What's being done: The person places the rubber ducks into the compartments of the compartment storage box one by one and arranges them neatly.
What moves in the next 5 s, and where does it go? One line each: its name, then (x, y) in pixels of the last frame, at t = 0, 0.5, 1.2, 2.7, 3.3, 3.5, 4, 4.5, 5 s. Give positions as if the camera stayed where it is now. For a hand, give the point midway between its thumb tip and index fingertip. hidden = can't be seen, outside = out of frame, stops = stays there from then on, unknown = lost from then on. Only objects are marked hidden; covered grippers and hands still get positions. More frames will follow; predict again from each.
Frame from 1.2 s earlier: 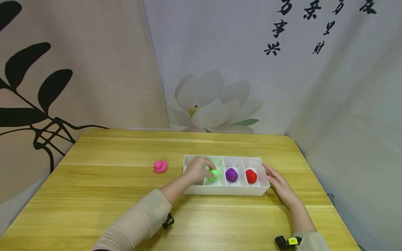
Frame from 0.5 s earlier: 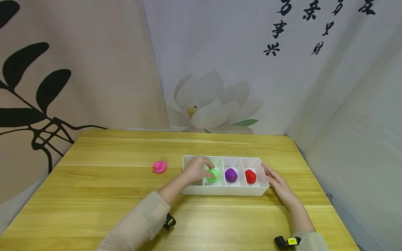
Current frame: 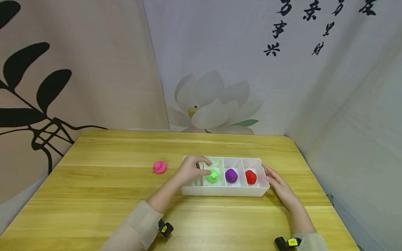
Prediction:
pink rubber duck: (160, 167) (160, 167) (160, 167) (160, 167) (160, 167) (160, 167) (161, 166) (162, 164) (166, 161)
left hand: (208, 169) (198, 167) (176, 161) (155, 163) (154, 164) (154, 164) (155, 164) (157, 162) (162, 160)

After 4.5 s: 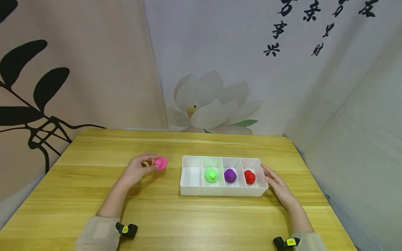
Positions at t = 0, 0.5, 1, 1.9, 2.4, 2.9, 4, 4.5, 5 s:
pink rubber duck: (161, 164) (165, 161) (174, 162) (188, 167) (191, 168) (191, 171) (191, 174) stops
left hand: (156, 162) (161, 160) (171, 162) (184, 167) (188, 168) (189, 171) (191, 173) stops

